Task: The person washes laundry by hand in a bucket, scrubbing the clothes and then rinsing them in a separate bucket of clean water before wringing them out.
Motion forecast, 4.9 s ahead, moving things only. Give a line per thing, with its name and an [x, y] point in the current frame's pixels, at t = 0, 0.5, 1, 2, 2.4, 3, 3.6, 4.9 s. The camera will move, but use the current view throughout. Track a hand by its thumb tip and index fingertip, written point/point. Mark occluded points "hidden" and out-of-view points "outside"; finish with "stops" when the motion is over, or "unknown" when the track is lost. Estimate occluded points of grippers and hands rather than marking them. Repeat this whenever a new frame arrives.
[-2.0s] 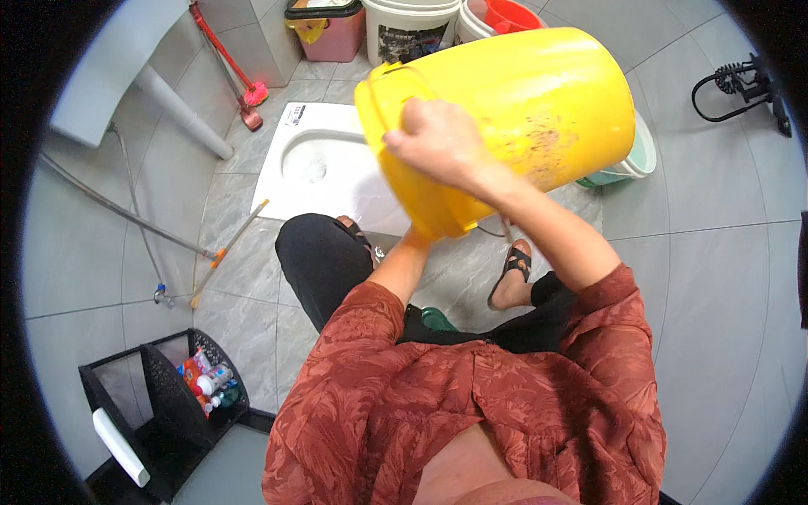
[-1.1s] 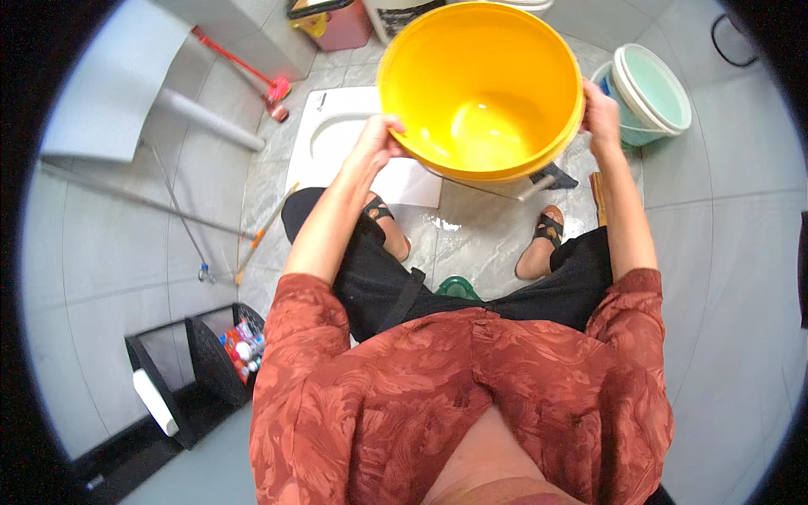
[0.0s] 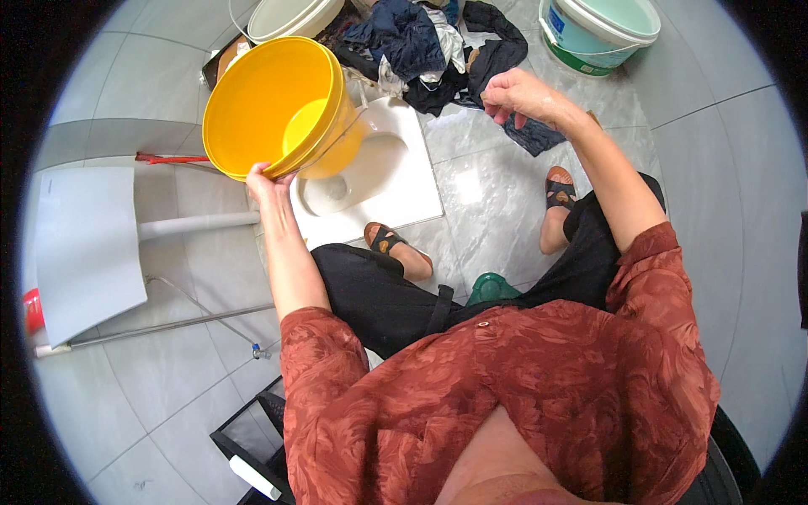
yellow plastic bucket: [285, 111] [315, 98] [311, 100] [311, 93] stops
clear soap dish with white soap: hidden hidden [680, 221] [636, 224] [601, 166] [518, 129] [431, 161] [256, 177]
wooden scrub brush: [604, 144] [604, 144] [604, 144] [604, 144] [604, 144] [600, 133] [598, 125] [464, 21]
left hand: [268, 161]/[266, 155] [286, 130]/[293, 125] [266, 133]/[280, 128] [289, 134]/[304, 152] [448, 138]/[446, 138] [529, 150]/[506, 119] [463, 161]/[428, 149] [283, 143]/[274, 134]
right hand: [489, 98]/[495, 108] [494, 136]/[499, 136] [505, 154]/[511, 148] [628, 229]/[645, 222] [594, 176]/[598, 159] [523, 127]/[501, 104] [580, 141]/[583, 136] [439, 38]/[434, 44]

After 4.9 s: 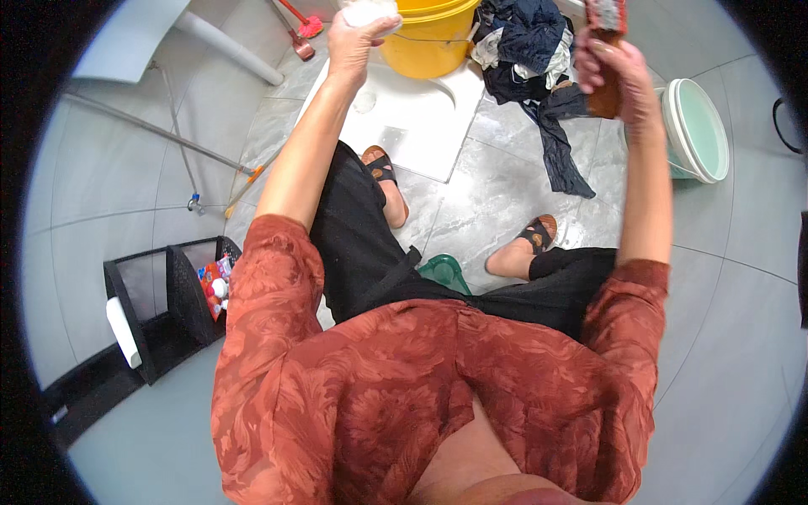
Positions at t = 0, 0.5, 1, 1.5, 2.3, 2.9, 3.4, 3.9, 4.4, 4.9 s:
clear soap dish with white soap: [370, 13] [383, 16] [447, 29] hidden hidden hidden hidden hidden hidden hidden
wooden scrub brush: [606, 57] [433, 111] [536, 126] [697, 244] [697, 46] outside hidden hidden [182, 251] [197, 293]
left hand: [398, 15]/[394, 4] [400, 26]/[369, 21] [465, 57]/[433, 44] outside unknown
right hand: [600, 49]/[589, 50] [438, 134]/[440, 140] [542, 148]/[546, 156] [679, 261]/[677, 266] [688, 89]/[681, 91] [661, 33]/[657, 40] outside unknown

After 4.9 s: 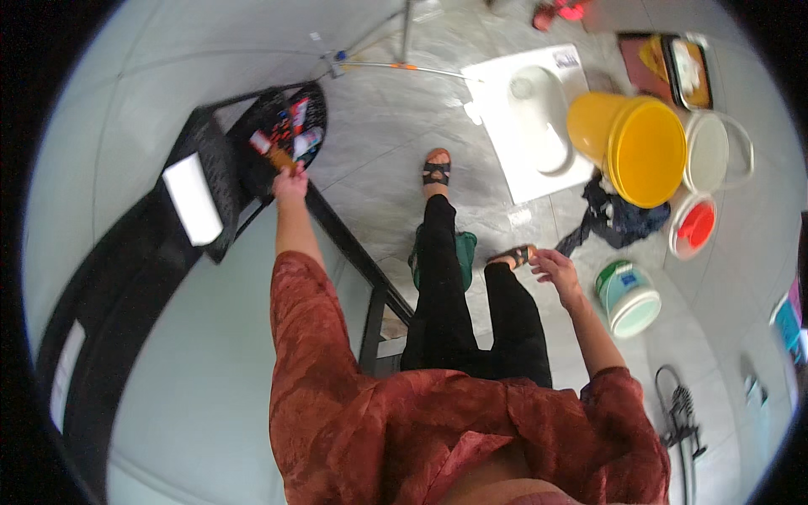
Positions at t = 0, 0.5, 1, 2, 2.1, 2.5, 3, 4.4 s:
green plastic stool: [448, 259] [448, 259] [448, 259] [473, 266] [469, 264] [489, 260] [513, 258] [513, 258]
left hand: [282, 168]/[287, 166] [289, 165]/[295, 174] [503, 220]/[494, 217] [459, 274]/[457, 265] [454, 274]/[452, 264] [464, 263]/[456, 254] [555, 241]/[552, 233] [608, 235]/[603, 230]
right hand: [543, 259]/[536, 255] [536, 291]/[532, 288] [563, 303]/[566, 299] unknown

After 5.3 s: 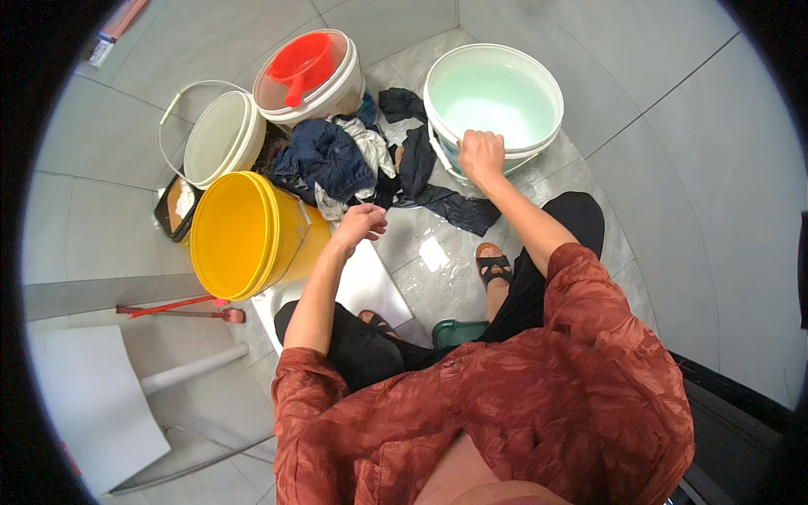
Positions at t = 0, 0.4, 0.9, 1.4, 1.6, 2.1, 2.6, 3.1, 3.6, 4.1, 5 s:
navy blue garment: [323, 157] [323, 157] [323, 157] [323, 157] [320, 159] [290, 167] [272, 169] stops
grey patterned garment: [330, 203] [330, 203] [330, 203] [330, 203] [330, 203] [330, 203] [338, 163] [330, 144] [272, 154] [275, 151] [276, 159]
white garment: [371, 146] [371, 146] [371, 146] [371, 146] [371, 146] [371, 146] [371, 146] [371, 146] [371, 146] [356, 146] [499, 107]
left hand: [383, 211]/[386, 216] [406, 267]/[409, 272] [398, 194]/[399, 200] [408, 163]/[404, 163] [377, 163]/[373, 164] [346, 191]/[338, 193] [340, 204]/[331, 204] [340, 186]/[323, 181] [274, 151]/[279, 147] [275, 152]/[281, 152] [456, 120]/[448, 128]
right hand: [467, 145]/[470, 146] [462, 143]/[465, 139] [466, 154]/[466, 128] [438, 159]/[433, 131] [371, 172]/[370, 152] [283, 164]/[278, 160] [345, 156]/[331, 148] [334, 110]/[338, 111] [333, 114]/[335, 110] [365, 148]/[373, 132] [498, 95]/[511, 84]

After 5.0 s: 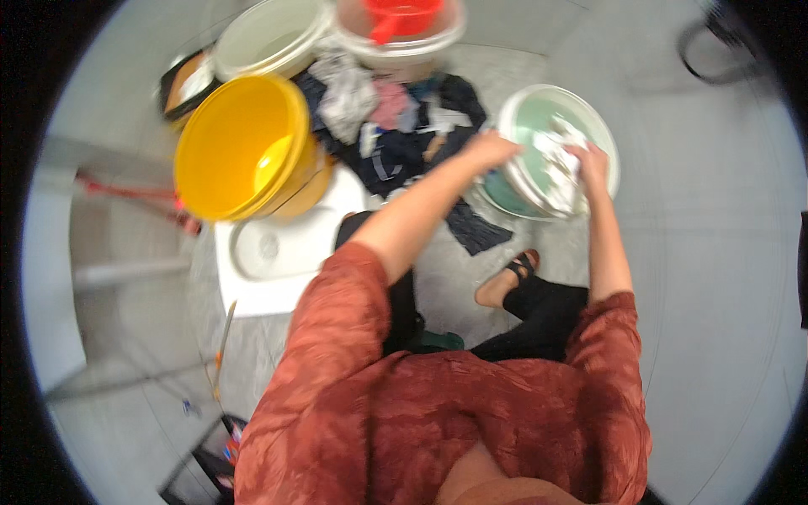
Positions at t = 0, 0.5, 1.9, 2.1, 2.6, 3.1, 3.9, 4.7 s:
yellow plastic bucket: [250, 149] [250, 149] [250, 149] [250, 149] [250, 149] [256, 156] [245, 222] [228, 270]
teal bucket with white rim: [550, 151] [541, 166] [520, 166] [518, 165] [505, 178] stops
white garment: [562, 162] [567, 141] [531, 155] [526, 150] [539, 157] [543, 157] [520, 170] [520, 170]
left hand: [522, 151]/[506, 151] [546, 166]/[512, 152] [497, 182]/[499, 181] [491, 176]/[490, 179] [371, 105]/[354, 82] [234, 216]/[238, 210] [194, 309]/[186, 285] [241, 244]/[218, 241]
right hand: [567, 150]/[578, 144] [544, 158]/[565, 140] [496, 178]/[507, 149] [493, 181]/[504, 154] [499, 172]/[495, 148] [509, 171]/[502, 149] [277, 115]/[285, 122] [256, 236]/[263, 221]

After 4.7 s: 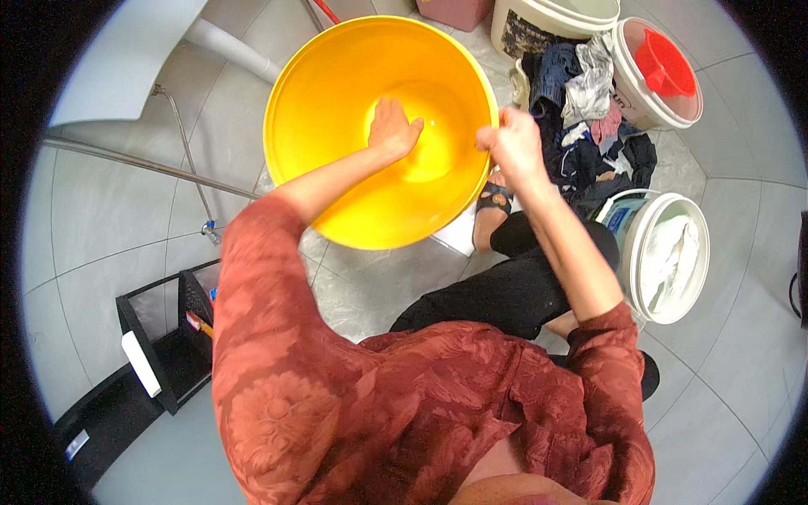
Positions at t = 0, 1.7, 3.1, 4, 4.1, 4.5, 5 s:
yellow plastic bucket: [381, 133] [445, 122] [472, 119] [420, 124] [406, 128] [423, 126] [540, 128]
left hand: [418, 122]/[390, 100] [448, 191]/[463, 169] [383, 75]/[375, 102] [353, 92]/[346, 95] [345, 95]/[335, 100] [372, 64]/[360, 76] [532, 53]/[513, 58]
right hand: [482, 136]/[486, 127] [552, 174]/[549, 157] [549, 173]/[539, 162] [528, 169]/[523, 155] [529, 167]/[521, 155] [677, 202]/[671, 182] [659, 235]/[653, 228]

